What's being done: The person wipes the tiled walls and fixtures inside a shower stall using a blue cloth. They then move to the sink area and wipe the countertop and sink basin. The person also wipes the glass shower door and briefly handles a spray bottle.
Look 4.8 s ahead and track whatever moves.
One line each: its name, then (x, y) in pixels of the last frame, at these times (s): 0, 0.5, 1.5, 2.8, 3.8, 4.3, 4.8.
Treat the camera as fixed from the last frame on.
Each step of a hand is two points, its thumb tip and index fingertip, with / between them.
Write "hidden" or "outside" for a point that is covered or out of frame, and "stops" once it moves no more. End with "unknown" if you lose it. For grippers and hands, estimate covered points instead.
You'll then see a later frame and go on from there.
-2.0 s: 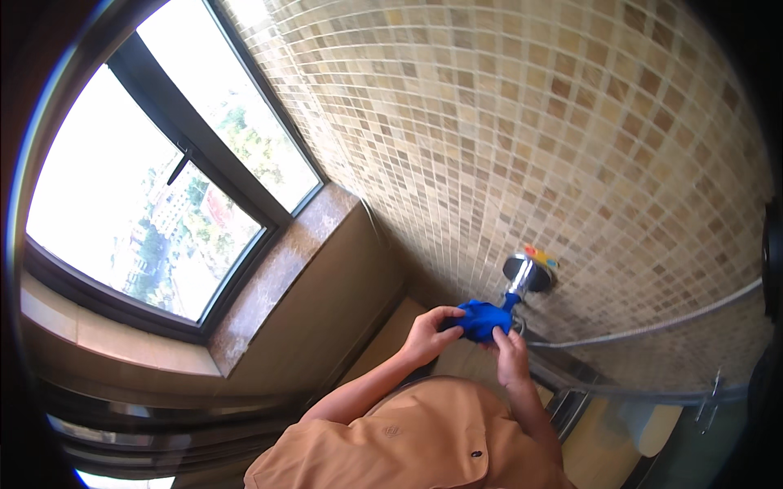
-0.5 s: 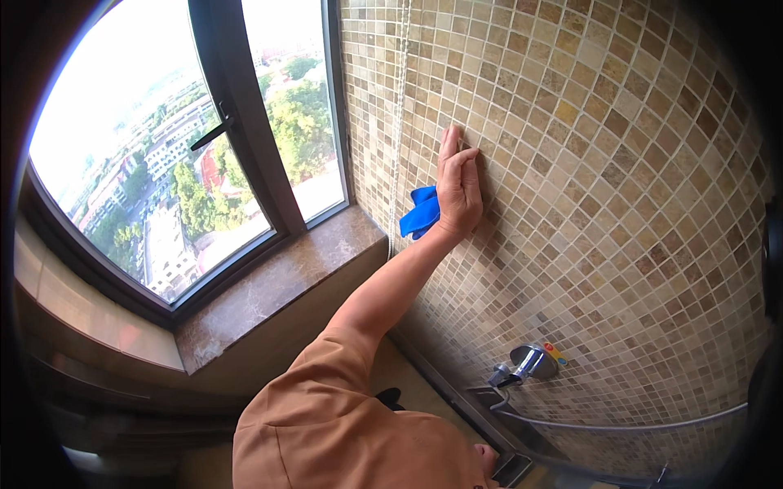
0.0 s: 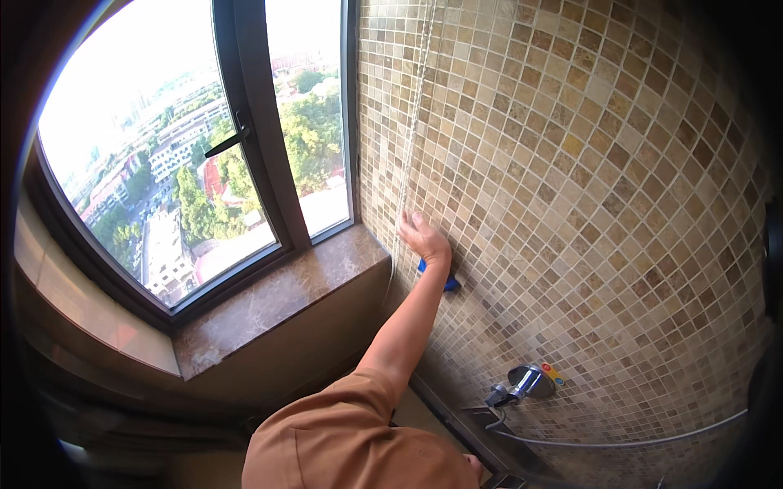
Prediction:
blue cloth: (440, 274) (476, 356) (459, 249) (536, 23) (713, 109) (693, 306) hidden
left hand: (415, 216)/(402, 213) (435, 317)/(447, 327) (457, 240)/(442, 229) (615, 70)/(573, 7) (729, 190)/(726, 107) (664, 351)/(703, 330) unknown
right hand: (466, 452)/(464, 455) (462, 386)/(469, 380) (468, 320)/(469, 310) (483, 426)/(478, 426) (474, 429)/(469, 428) (483, 443)/(479, 443) (490, 450)/(487, 448)

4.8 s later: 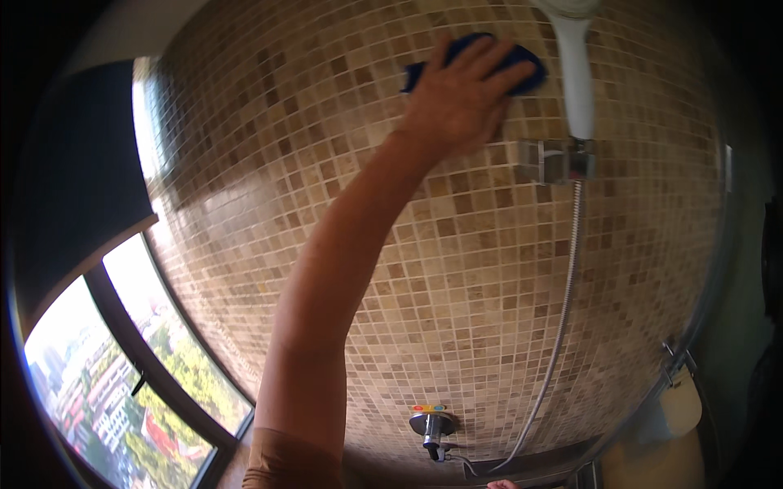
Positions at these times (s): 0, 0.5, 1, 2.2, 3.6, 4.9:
blue cloth: (480, 67) (456, 283) (330, 190) (160, 248) (266, 315) (357, 420)
left hand: (506, 103)/(526, 70) (462, 314)/(492, 298) (369, 222)/(354, 170) (170, 245)/(156, 242) (297, 327)/(267, 306) (359, 430)/(366, 420)
right hand: (486, 486)/(485, 487) (478, 485)/(475, 486) (489, 486)/(487, 486) (411, 475)/(410, 475) (425, 488)/outside outside

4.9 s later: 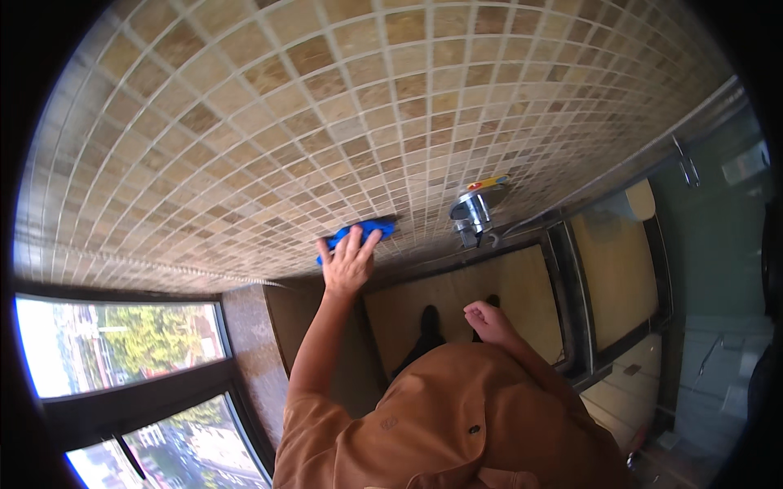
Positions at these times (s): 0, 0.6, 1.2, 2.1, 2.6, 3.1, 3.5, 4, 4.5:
blue cloth: (357, 235) (371, 126) (496, 50) (520, 165) hidden (564, 103) (666, 44) (642, 99) (518, 180)
left hand: (364, 246)/(373, 229) (420, 144)/(386, 98) (514, 83)/(528, 29) (509, 180)/(539, 167) unknown
right hand: (466, 315)/(467, 311) (471, 316)/(471, 311) (506, 321)/(506, 319) (537, 346)/(537, 345) (544, 341)/(545, 339) (550, 347)/(550, 347) (557, 367)/(555, 368) (558, 363)/(554, 364) (559, 375)/(556, 376)

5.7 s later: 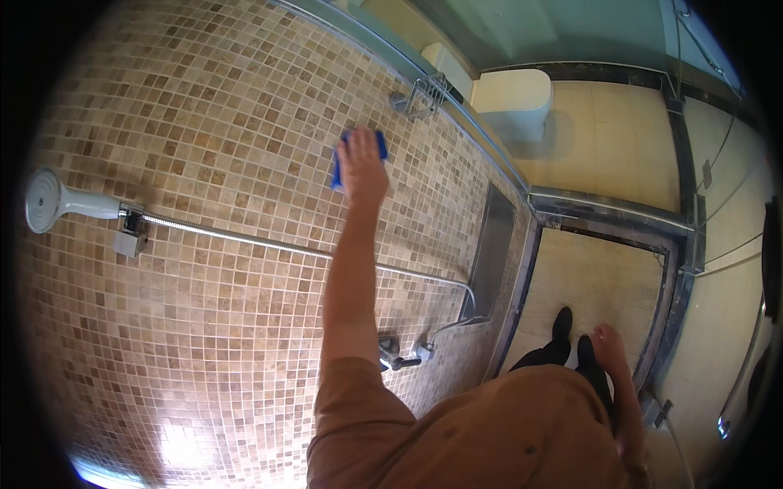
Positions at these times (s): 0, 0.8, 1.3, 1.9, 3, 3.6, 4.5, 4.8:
blue cloth: (360, 156) (443, 211) (464, 181) (449, 266) (573, 348) (612, 361) (614, 363) (618, 381)
left hand: (378, 162)/(367, 132) (450, 218)/(456, 198) (469, 188)/(475, 173) (458, 275)/(461, 265) (576, 340)/(584, 341) (599, 359)/(602, 358) (609, 360)/(615, 358) (618, 378)/(621, 375)
right hand: (595, 335)/(597, 334) (606, 356)/(609, 353) (592, 399)/(594, 400) (598, 400)/(599, 400) (583, 352)/(576, 348) (622, 369)/(617, 363) (640, 376)/(636, 360) (633, 381)/(626, 369)

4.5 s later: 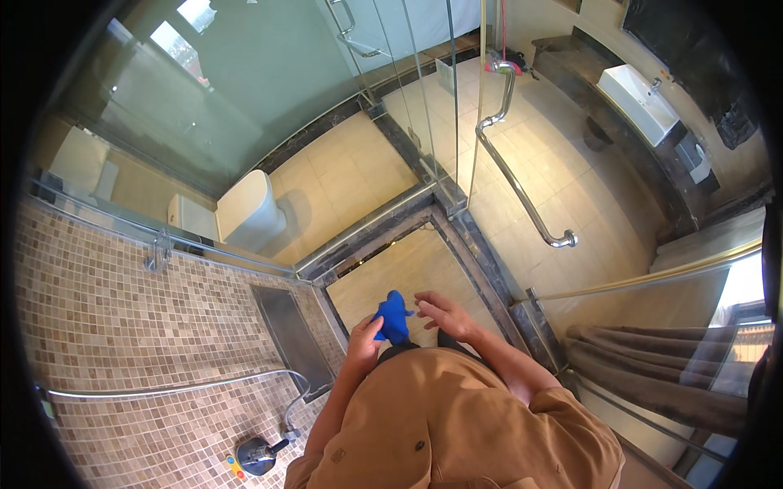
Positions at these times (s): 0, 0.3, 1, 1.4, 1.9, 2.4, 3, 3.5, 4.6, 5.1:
blue cloth: (391, 318) (410, 324) (397, 260) (376, 226) (388, 216) (390, 218) (457, 180) (516, 181) (459, 137) (475, 138)
glass shower door with chrome handle: (515, 186) (515, 186) (515, 186) (516, 180) (520, 182) (543, 172) (569, 175) (585, 179) (607, 188) (605, 190)
left hand: (381, 319)/(392, 315) (404, 323)/(411, 319) (401, 262)/(405, 253) (378, 226)/(381, 223) (388, 215)/(393, 213) (392, 217)/(396, 214) (460, 180)/(461, 180) (520, 180)/(519, 181) (463, 136)/(459, 137) (476, 137)/(474, 137)
right hand: (422, 305)/(417, 300) (418, 313)/(411, 313) (435, 233)/(441, 221) (514, 188)/(528, 197) (516, 180)/(528, 198) (539, 168)/(548, 188) (565, 164)/(566, 185) (576, 164)/(577, 183) (582, 162)/(586, 174) (574, 164)/(581, 175)

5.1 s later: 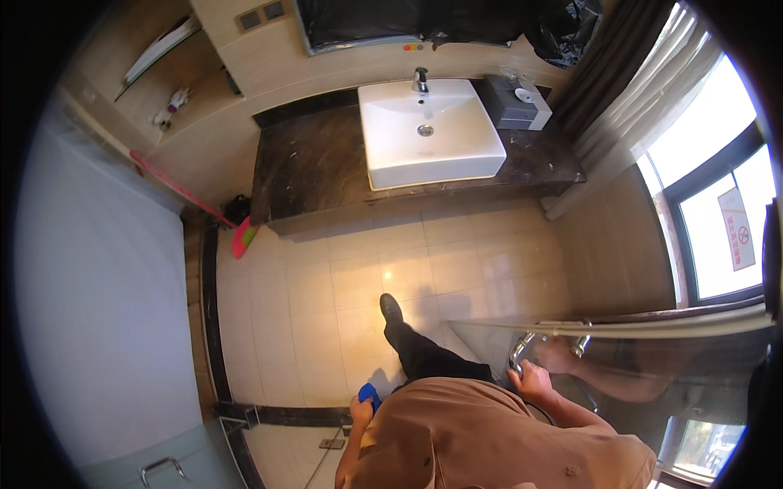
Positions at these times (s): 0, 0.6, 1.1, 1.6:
blue cloth: (368, 397) (313, 338) (306, 288) (286, 279)
glass shower door with chrome handle: (557, 364) (550, 384) (559, 376) (565, 366)
left hand: (369, 397)/(365, 396) (315, 336)/(311, 334) (309, 289)/(304, 287) (289, 284)/(288, 280)
right hand: (510, 374)/(522, 373) (510, 384)/(518, 381) (513, 381)/(522, 377) (486, 361)/(515, 365)

